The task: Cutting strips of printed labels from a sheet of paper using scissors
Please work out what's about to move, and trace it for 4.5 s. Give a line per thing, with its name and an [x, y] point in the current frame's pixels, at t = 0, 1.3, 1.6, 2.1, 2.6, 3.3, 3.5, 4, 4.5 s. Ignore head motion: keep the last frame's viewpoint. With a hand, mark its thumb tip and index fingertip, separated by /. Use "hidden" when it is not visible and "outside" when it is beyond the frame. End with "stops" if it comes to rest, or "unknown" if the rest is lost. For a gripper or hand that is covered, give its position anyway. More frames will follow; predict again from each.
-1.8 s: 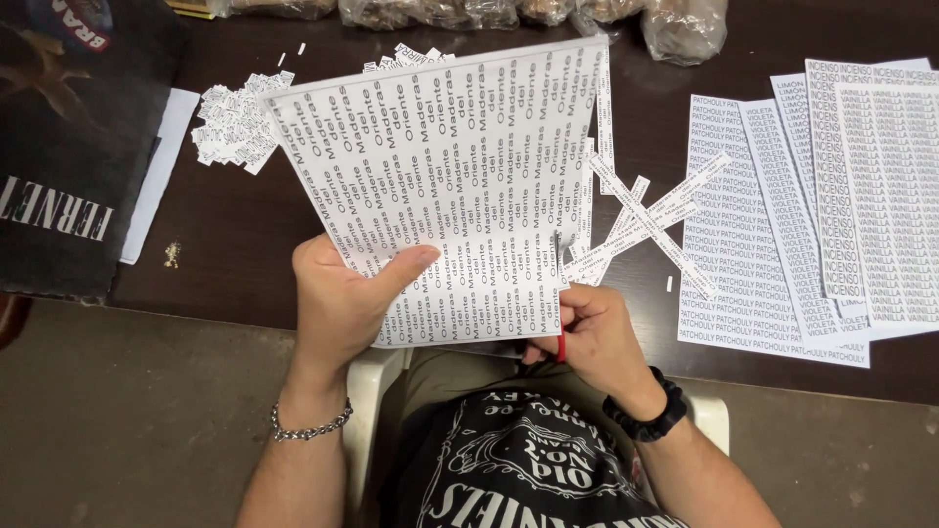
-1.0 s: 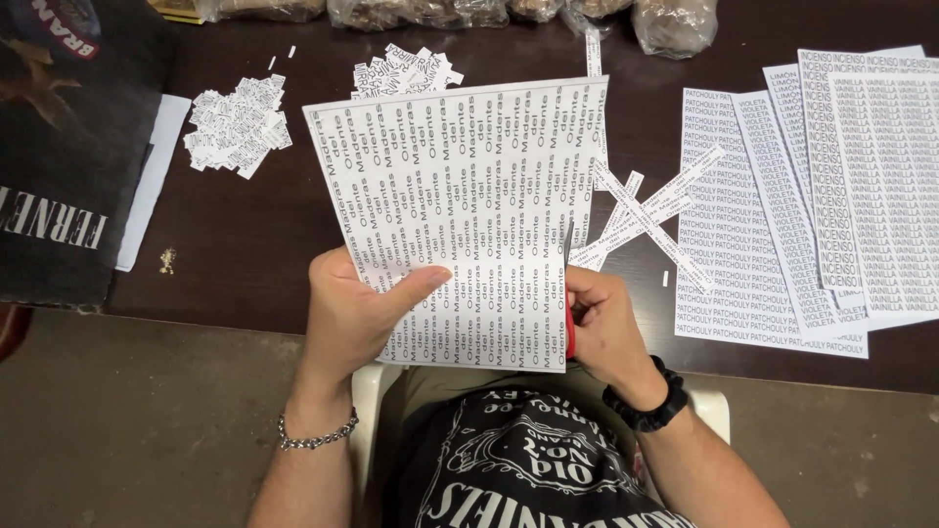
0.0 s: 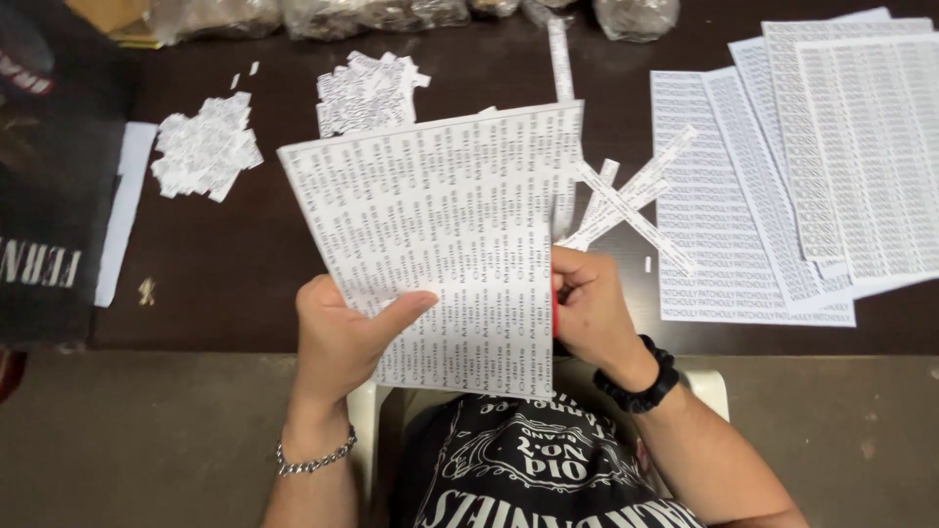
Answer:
Maderas del Oriente label sheet: [448, 257] [455, 263] [460, 277] [459, 288] [438, 239] [448, 164] [403, 123] [400, 111] [403, 112]
red-handled scissors: [555, 271] [555, 248] [561, 246] [567, 236] [596, 202] [638, 220] [582, 252] [537, 280] [537, 275]
cut label strip: hidden hidden hidden hidden [551, 239] [531, 226] [531, 226] [531, 226] hidden
left hand: [438, 295]/[418, 286] [420, 234]/[416, 239] [422, 250]/[414, 257] [420, 264]/[413, 270] [416, 220]/[407, 233] [434, 222]/[393, 186] [403, 193]/[364, 166] [408, 198]/[354, 157] [411, 201]/[361, 161]
right hand: [508, 295]/[510, 270] [516, 279]/[513, 245] [509, 270]/[508, 238] [505, 250]/[516, 238] [543, 228]/[542, 195] [562, 230]/[584, 207] [547, 295]/[549, 263] [504, 326]/[499, 293] [505, 322]/[499, 293]

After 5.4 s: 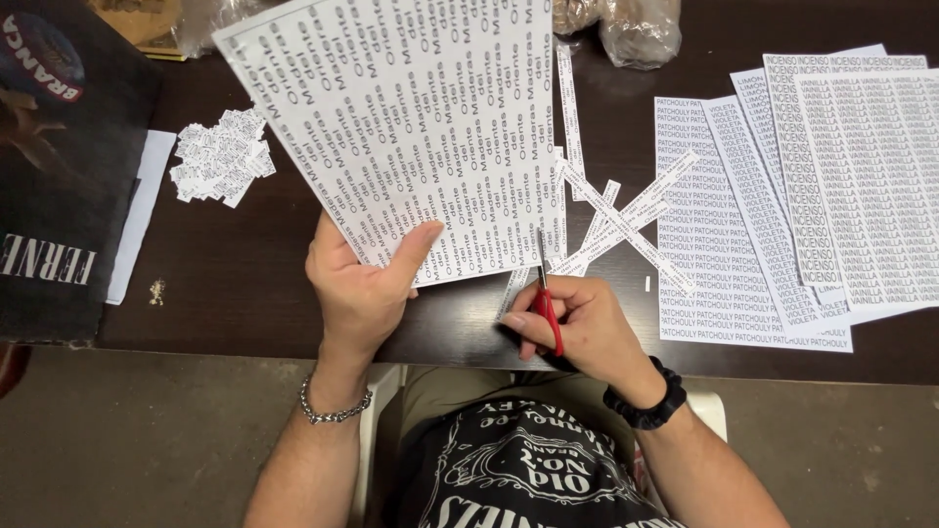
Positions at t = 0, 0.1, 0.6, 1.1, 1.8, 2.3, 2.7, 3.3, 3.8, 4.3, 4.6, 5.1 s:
Maderas del Oriente label sheet: [423, 139] [429, 143] [438, 148] [447, 162] [463, 189] [461, 202] [458, 215] [445, 227] [458, 243] [462, 257] [463, 266] [464, 282]
red-handled scissors: [544, 290] [546, 288] [547, 288] [547, 288] [554, 287] [551, 280] [546, 272] [538, 275] [544, 272] stops
left hand: [425, 218]/[387, 183] [430, 222]/[393, 188] [442, 231]/[406, 196] [450, 247]/[416, 215] [457, 263]/[425, 233] [461, 272]/[429, 238] [455, 280]/[424, 247] [445, 279]/[420, 256] [438, 229]/[429, 242] [436, 248]/[430, 257] [451, 242]/[444, 254] [450, 258]/[446, 266]
right hand: [502, 322]/[506, 321] [504, 320]/[508, 314] [504, 318]/[508, 317] [507, 313]/[510, 313] [503, 316]/[513, 305] [494, 306]/[506, 289] [481, 296]/[501, 291] [481, 306]/[494, 289] [479, 301]/[496, 292] [489, 302]/[501, 285] [503, 294]/[518, 295] [494, 303]/[500, 277]

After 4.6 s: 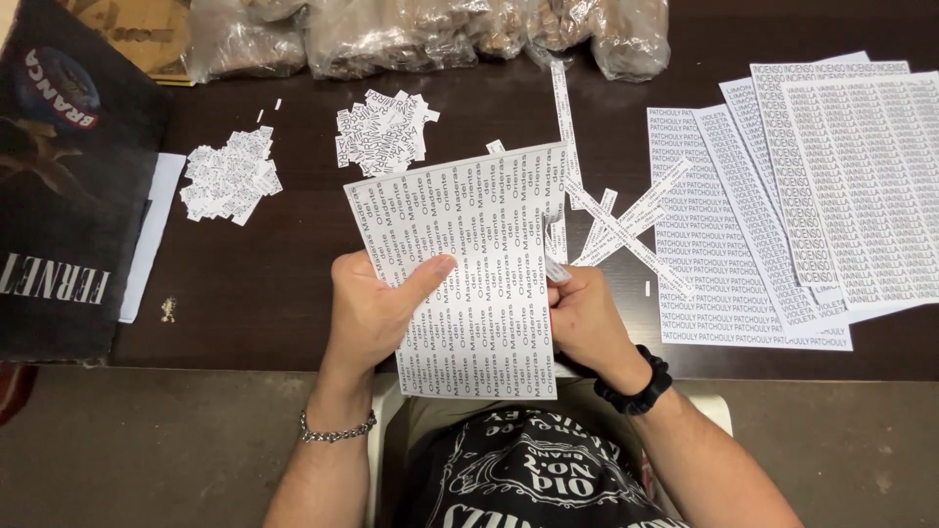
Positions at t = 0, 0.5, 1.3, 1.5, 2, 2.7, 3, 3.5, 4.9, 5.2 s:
Maderas del Oriente label sheet: [467, 276] [467, 291] [464, 307] [464, 308] [444, 246] [378, 141] [411, 158] [412, 158] [441, 169] [455, 178]
red-handled scissors: [550, 279] [549, 277] [551, 264] [549, 256] [573, 248] [522, 315] [526, 309] [527, 308] [534, 297] [542, 293]
left hand: [454, 253]/[447, 264] [454, 268]/[450, 276] [450, 292]/[445, 299] [451, 291]/[445, 298] [441, 247]/[434, 260] [411, 216]/[375, 196] [432, 232]/[400, 207] [432, 233]/[400, 207] [457, 247]/[424, 216] [467, 254]/[432, 216]
right hand: [506, 302]/[521, 303] [498, 311]/[502, 285] [492, 288]/[498, 266] [484, 280]/[496, 262] [512, 277]/[529, 252] [494, 361]/[489, 323] [497, 351]/[493, 321] [494, 352]/[490, 323] [494, 325]/[499, 328] [499, 320]/[503, 317]

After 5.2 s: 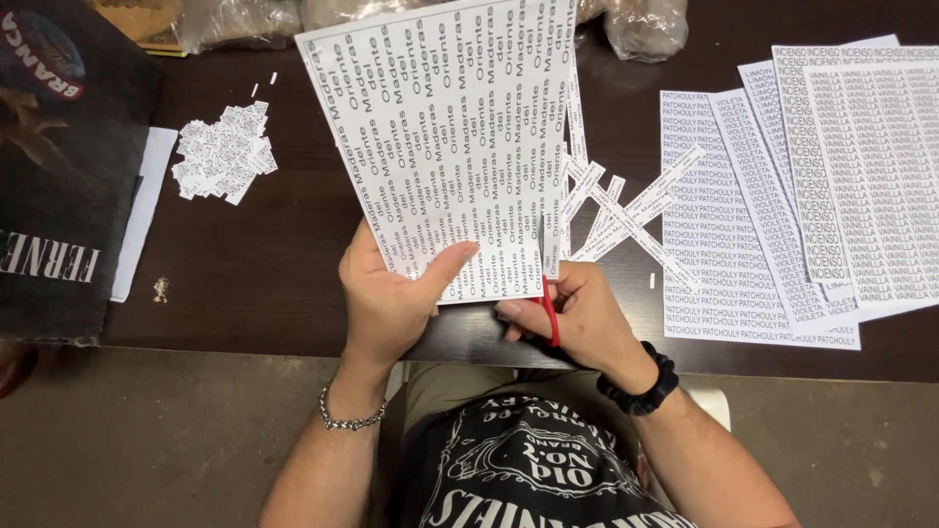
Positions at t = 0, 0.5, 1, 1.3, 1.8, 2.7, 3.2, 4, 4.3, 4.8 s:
Maderas del Oriente label sheet: [458, 158] [470, 173] [472, 201] [471, 191] [464, 210] [469, 243] [469, 259] [474, 278] [476, 286] [479, 292]
red-handled scissors: [546, 282] [549, 276] [550, 275] [550, 270] [550, 275] [549, 272] [548, 268] [551, 264] [554, 257] [560, 245]
left hand: [468, 240]/[433, 199] [478, 254]/[442, 204] [478, 276]/[441, 213] [480, 276]/[444, 239] [452, 210]/[448, 226] [469, 230]/[461, 237] [465, 253]/[462, 258] [473, 271]/[467, 279] [482, 275]/[476, 283] [485, 284]/[479, 292]
right hand: [500, 308]/[504, 305] [498, 309]/[505, 299] [498, 306]/[492, 281] [497, 299]/[506, 290] [491, 307]/[506, 293] [493, 300]/[541, 304] [488, 297]/[500, 280] [494, 294]/[498, 264] [493, 281]/[497, 253] [495, 266]/[502, 237]

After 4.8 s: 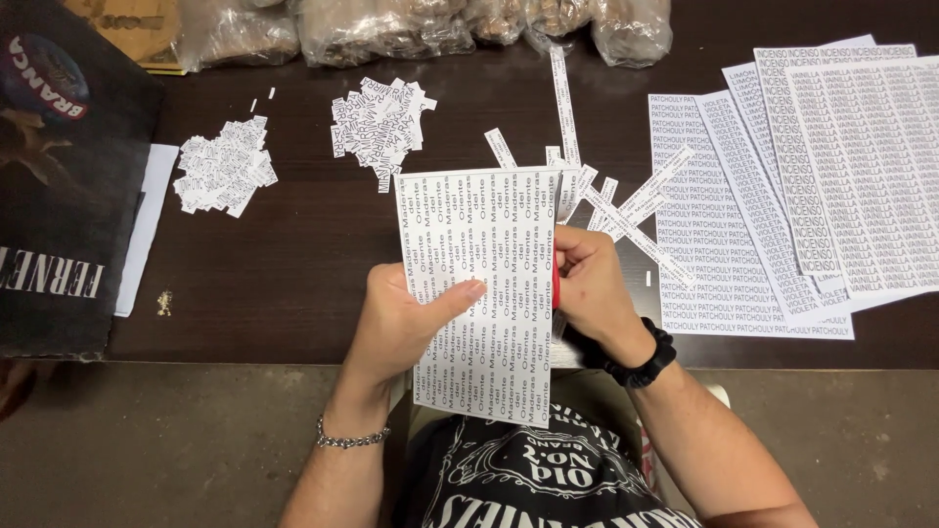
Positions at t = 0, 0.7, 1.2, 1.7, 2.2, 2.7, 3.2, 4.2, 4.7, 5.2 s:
Maderas del Oriente label sheet: [480, 293] [471, 275] [462, 286] [467, 208] [377, 148] [411, 160] [420, 158] [445, 163] [468, 174] [478, 186]
red-handled scissors: [556, 245] [653, 189] [648, 116] [581, 241] [518, 322] [524, 312] [527, 308] [537, 300] [546, 295] [548, 287]
cut label strip: hidden [563, 225] [562, 179] [542, 224] stops
left hand: [485, 285]/[479, 293] [473, 271]/[465, 285] [460, 279]/[450, 294] [484, 265]/[470, 260] [413, 203]/[410, 218] [434, 223]/[433, 228] [439, 223]/[438, 222] [468, 242]/[453, 218] [485, 254]/[468, 229] [488, 262]/[471, 234]
right hand: [494, 268]/[500, 239] [581, 190]/[607, 154] [584, 135]/[629, 71] [522, 255]/[546, 218] [494, 371]/[484, 331] [496, 359]/[490, 332] [497, 356]/[492, 331] [497, 335]/[494, 322] [503, 326]/[506, 323] [500, 322]/[506, 319]

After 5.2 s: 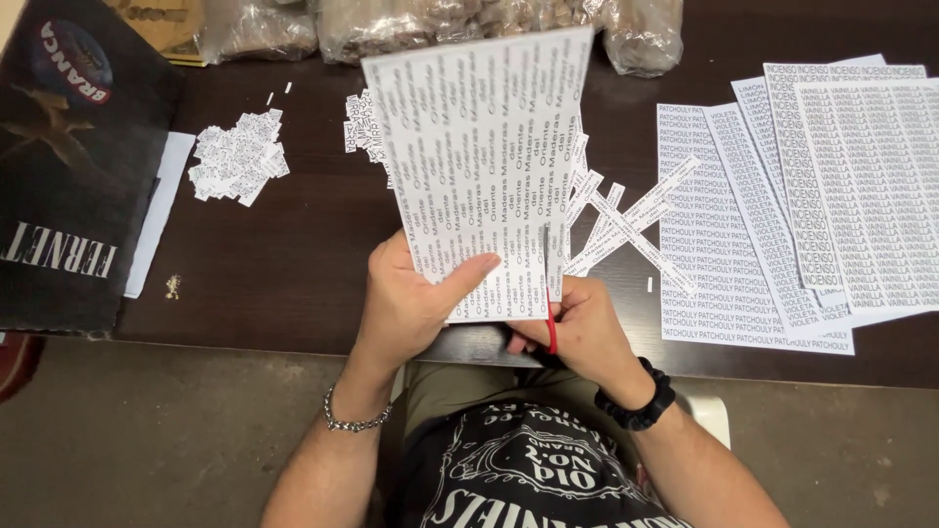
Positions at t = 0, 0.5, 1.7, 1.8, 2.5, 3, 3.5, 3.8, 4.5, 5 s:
Maderas del Oriente label sheet: [484, 183] [485, 194] [492, 207] [493, 212] [491, 235] [490, 256] [488, 270] [487, 277] [487, 293] [464, 227]
red-handled scissors: [549, 287] [547, 283] [555, 267] [557, 267] [552, 262] [553, 260] [553, 255] [553, 253] [556, 245] [584, 222]
cut label strip: hidden hidden hidden hidden hidden hidden hidden hidden [560, 270] [548, 237]
left hand: [490, 258]/[475, 231] [494, 264]/[480, 238] [479, 203]/[471, 223] [481, 207]/[476, 224] [490, 223]/[488, 234] [494, 236]/[492, 248] [493, 252]/[492, 263] [496, 256]/[495, 264] [501, 270]/[502, 280] [477, 216]/[470, 237]
right hand: [500, 320]/[506, 318] [499, 316]/[507, 312] [495, 289]/[507, 277] [493, 290]/[507, 280] [488, 286]/[507, 283] [497, 283]/[507, 265] [498, 281]/[504, 259] [496, 274]/[502, 254] [498, 268]/[502, 242] [530, 248]/[538, 228]

